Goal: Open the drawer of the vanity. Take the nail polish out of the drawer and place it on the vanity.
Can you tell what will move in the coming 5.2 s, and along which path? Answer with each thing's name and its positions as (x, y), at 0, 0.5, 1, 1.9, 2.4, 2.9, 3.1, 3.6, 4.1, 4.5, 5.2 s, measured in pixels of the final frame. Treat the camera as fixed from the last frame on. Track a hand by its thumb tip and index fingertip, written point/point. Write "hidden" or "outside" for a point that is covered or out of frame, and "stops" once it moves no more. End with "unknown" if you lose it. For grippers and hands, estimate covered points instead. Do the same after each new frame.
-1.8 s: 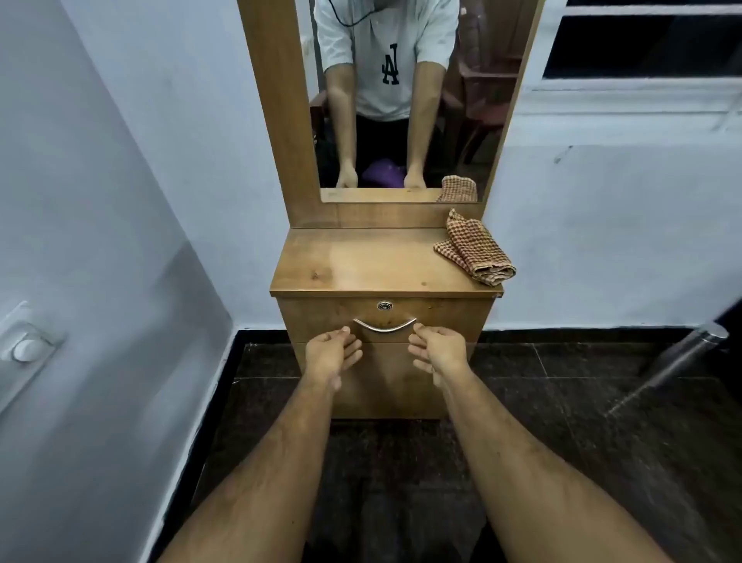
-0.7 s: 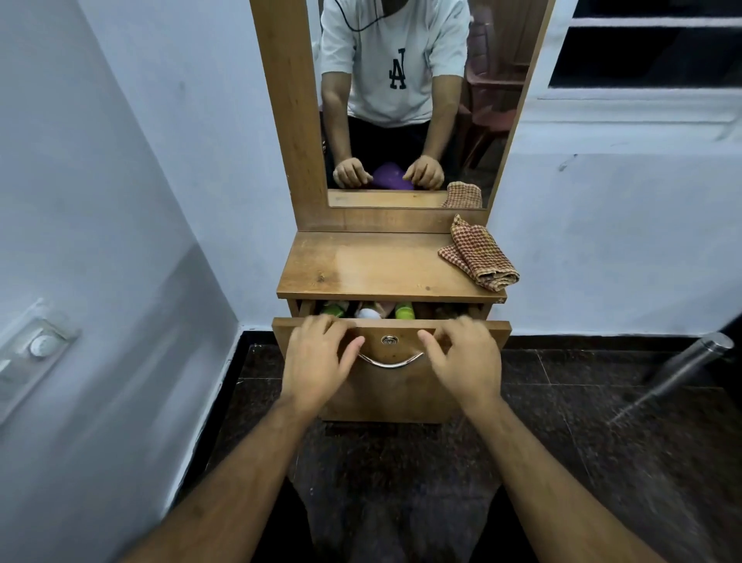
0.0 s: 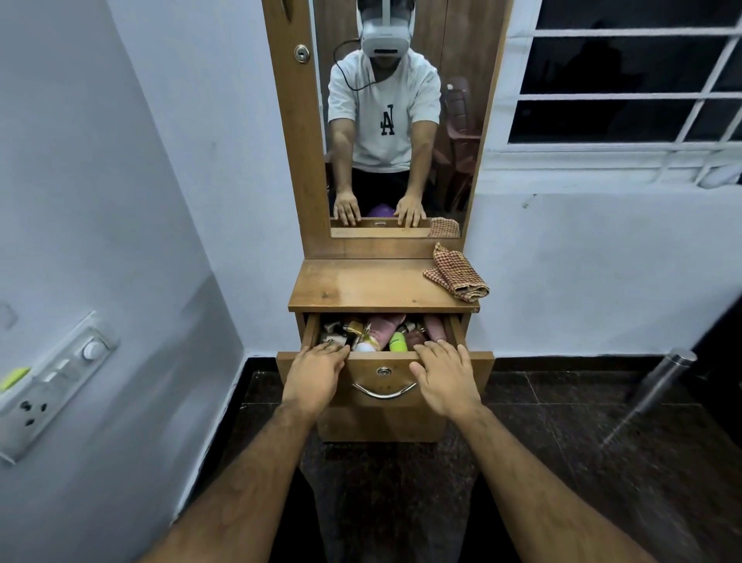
wooden vanity drawer: (385, 363) (384, 375) (385, 379) (389, 397) (388, 404) stops
yellow nail polish bottle: hidden (350, 368) (350, 368) (350, 368) (350, 368) (353, 362) (358, 330) (363, 315) (365, 289) (352, 255) (333, 251)
beige nail polish bottle: hidden hidden hidden hidden hidden hidden hidden hidden (322, 298) (317, 262) (316, 253)
left hand: (340, 353)/(348, 335) (335, 377)/(345, 363) (327, 391)/(345, 376) (341, 408)/(342, 405) (322, 334)/(335, 325) (306, 331)/(319, 322) (314, 341)/(327, 335) (320, 363)/(330, 361) (331, 308)/(322, 296) (326, 268)/(311, 259) (320, 261)/(309, 256)
right hand: (414, 359)/(416, 343) (418, 385)/(417, 363) (418, 402)/(419, 375) (402, 385)/(422, 369) (355, 355)/(337, 356) (360, 375)/(353, 366) (364, 346)/(363, 334) (364, 328)/(366, 317) (368, 305)/(369, 295) (357, 265)/(358, 257) (340, 260)/(342, 248)

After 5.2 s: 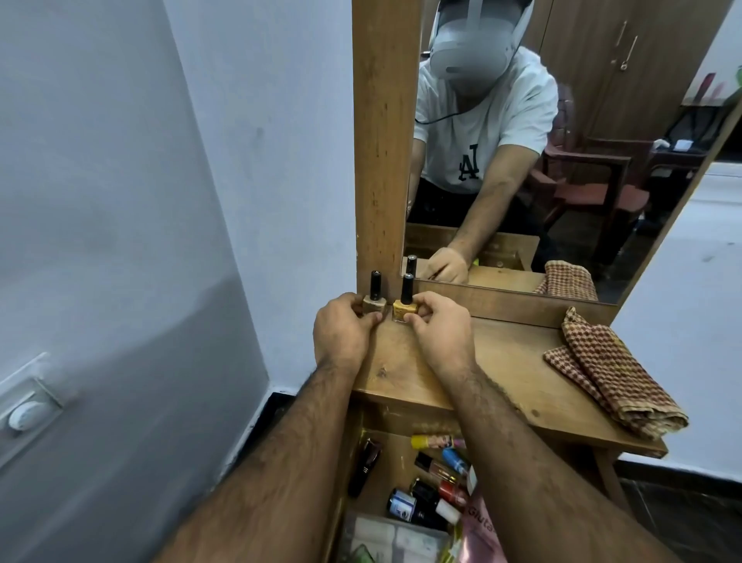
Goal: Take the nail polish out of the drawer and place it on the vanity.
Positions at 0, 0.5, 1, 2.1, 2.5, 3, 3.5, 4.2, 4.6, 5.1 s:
dark maroon nail polish with black cap: (364, 464) (364, 464) (364, 464) (364, 464) (364, 464) hidden hidden (396, 443) (393, 444) (375, 435)
dark nail polish with white cap: (432, 499) (432, 499) (432, 499) (432, 499) (432, 499) (432, 499) (432, 499) hidden hidden (437, 478)
left hand: (379, 309)/(363, 298) (371, 307)/(367, 311) (377, 307)/(373, 305) (388, 306)/(392, 298) (391, 377)/(393, 361) (396, 474)/(410, 471) (370, 460)/(379, 460) (406, 454)/(403, 428) (402, 461)/(398, 439) (395, 449)/(383, 433)
right hand: (409, 312)/(414, 293) (404, 310)/(415, 305) (405, 307)/(407, 309) (410, 302)/(415, 301) (447, 352)/(442, 356) (483, 452)/(471, 444) (455, 457)/(447, 450) (442, 473)/(437, 471) (425, 488)/(420, 476) (439, 450)/(426, 422)

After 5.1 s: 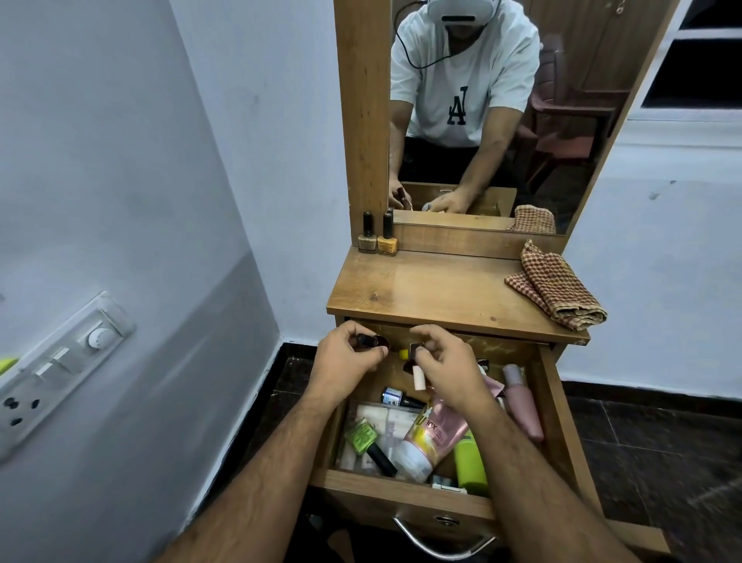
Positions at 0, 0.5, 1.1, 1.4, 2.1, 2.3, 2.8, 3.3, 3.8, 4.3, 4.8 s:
dark maroon nail polish with black cap: (370, 342) (361, 318) (361, 260) (359, 256) (361, 244) stops
dark nail polish with white cap: (417, 369) (418, 334) (417, 267) (408, 264) (389, 246) (386, 246) (385, 243) (384, 243) (378, 242) stops
left hand: (385, 350)/(375, 340) (377, 329)/(370, 332) (370, 268)/(358, 256) (364, 264)/(354, 252) (362, 250)/(352, 240) (362, 250)/(352, 241) (366, 253)/(357, 242) (365, 252)/(360, 240) (360, 251)/(352, 245) (359, 251)/(351, 245) (388, 305)/(389, 294)
right hand: (419, 350)/(409, 331) (427, 339)/(428, 324) (420, 266)/(418, 253) (410, 270)/(410, 260) (390, 254)/(392, 244) (387, 253)/(391, 242) (386, 254)/(402, 236) (381, 252)/(394, 239) (387, 249)/(385, 253) (384, 252)/(382, 256) (415, 288)/(411, 288)

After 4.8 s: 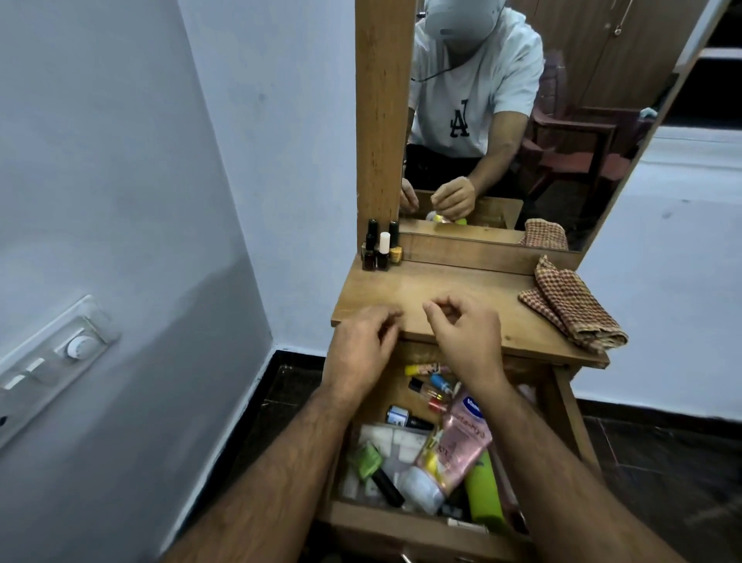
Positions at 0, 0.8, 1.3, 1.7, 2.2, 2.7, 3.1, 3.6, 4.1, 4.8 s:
nail polish with blue-white label: (405, 418) (412, 424) (408, 375) (377, 354) (370, 351) (367, 347) (369, 349) (371, 345) (364, 263) (362, 260)
green nail polish bottle: (374, 469) (374, 469) (374, 469) (374, 469) (377, 450) (420, 379) (431, 384) (417, 380) (418, 279) (384, 266)
pink Vaseline lotion tube: (452, 448) (454, 458) (456, 461) (474, 456) stops
left hand: (398, 320)/(399, 307) (407, 417)/(417, 406) (407, 378)/(407, 356) (385, 364)/(382, 349) (378, 359)/(368, 341) (374, 355)/(365, 339) (376, 356)/(364, 336) (378, 354)/(367, 333) (372, 268)/(358, 249) (365, 265)/(360, 251)
right hand: (428, 303)/(424, 303) (454, 414)/(456, 406) (458, 387)/(454, 379) (383, 430)/(391, 429) (368, 466)/(394, 457) (417, 380)/(416, 376) (431, 397)/(422, 373) (410, 396)/(412, 359) (416, 284)/(424, 249) (386, 273)/(388, 258)

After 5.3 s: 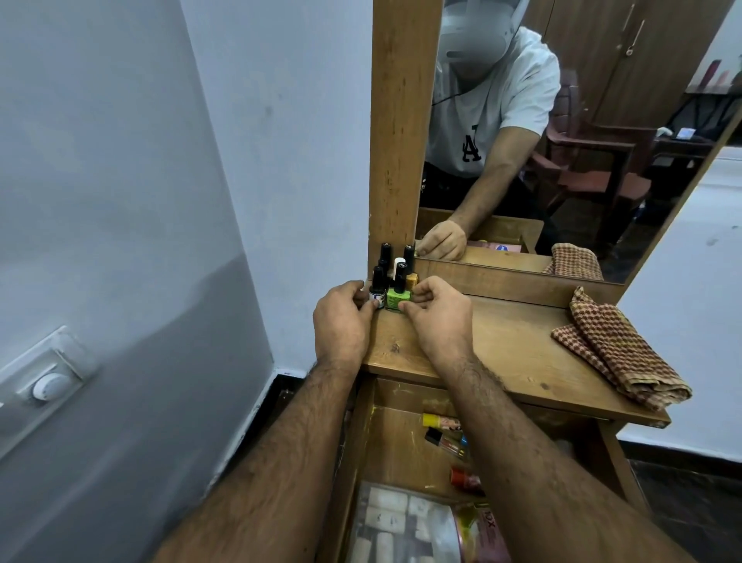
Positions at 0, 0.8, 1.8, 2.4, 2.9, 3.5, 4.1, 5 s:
small tube with red cap: (465, 478) (465, 478) (465, 478) (465, 478) (466, 434) (441, 434) (439, 422) (435, 307)
small tube with blue cap: (464, 440) (464, 440) (464, 440) (464, 440) (469, 442) (476, 445) (471, 423) (459, 308)
left hand: (375, 293)/(361, 279) (379, 296)/(365, 281) (424, 433)/(436, 417) (419, 445)/(433, 433) (453, 438)/(457, 429) (448, 434)/(445, 431) (446, 417)/(439, 415) (444, 297)/(431, 303)
right hand: (403, 300)/(411, 291) (403, 299)/(411, 292) (503, 453)/(494, 457) (483, 464)/(483, 463) (465, 455)/(470, 455) (502, 450)/(496, 444) (475, 444)/(477, 437) (447, 307)/(459, 320)

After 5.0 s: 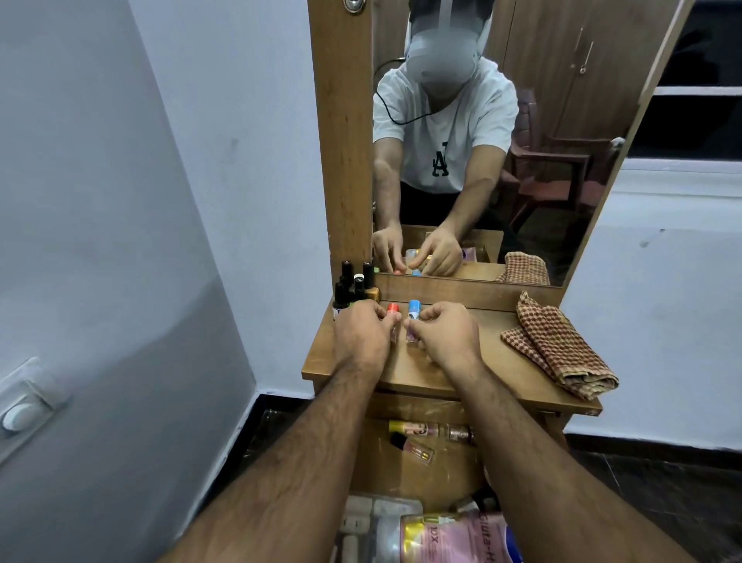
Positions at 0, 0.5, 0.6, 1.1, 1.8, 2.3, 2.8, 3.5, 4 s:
small tube with blue cap: (414, 317) (406, 323) (405, 322) (397, 309) stops
clear vial with black cap: (412, 447) (412, 447) (412, 447) (412, 447) (412, 447) (412, 447) (412, 447) (414, 465) (458, 404)
left hand: (400, 308)/(390, 315) (387, 331)/(380, 321) (389, 335)/(384, 322) (384, 320)/(376, 309) (384, 329)/(377, 316) (398, 416)/(407, 403) (407, 454)/(408, 436) (392, 441)/(393, 422) (412, 441)/(419, 429)
right hand: (403, 317)/(414, 329) (402, 345)/(404, 337) (401, 345)/(402, 333) (396, 322)/(402, 307) (408, 331)/(415, 312) (489, 396)/(482, 408) (460, 429)/(455, 431) (427, 469)/(421, 467) (449, 419)/(461, 430)

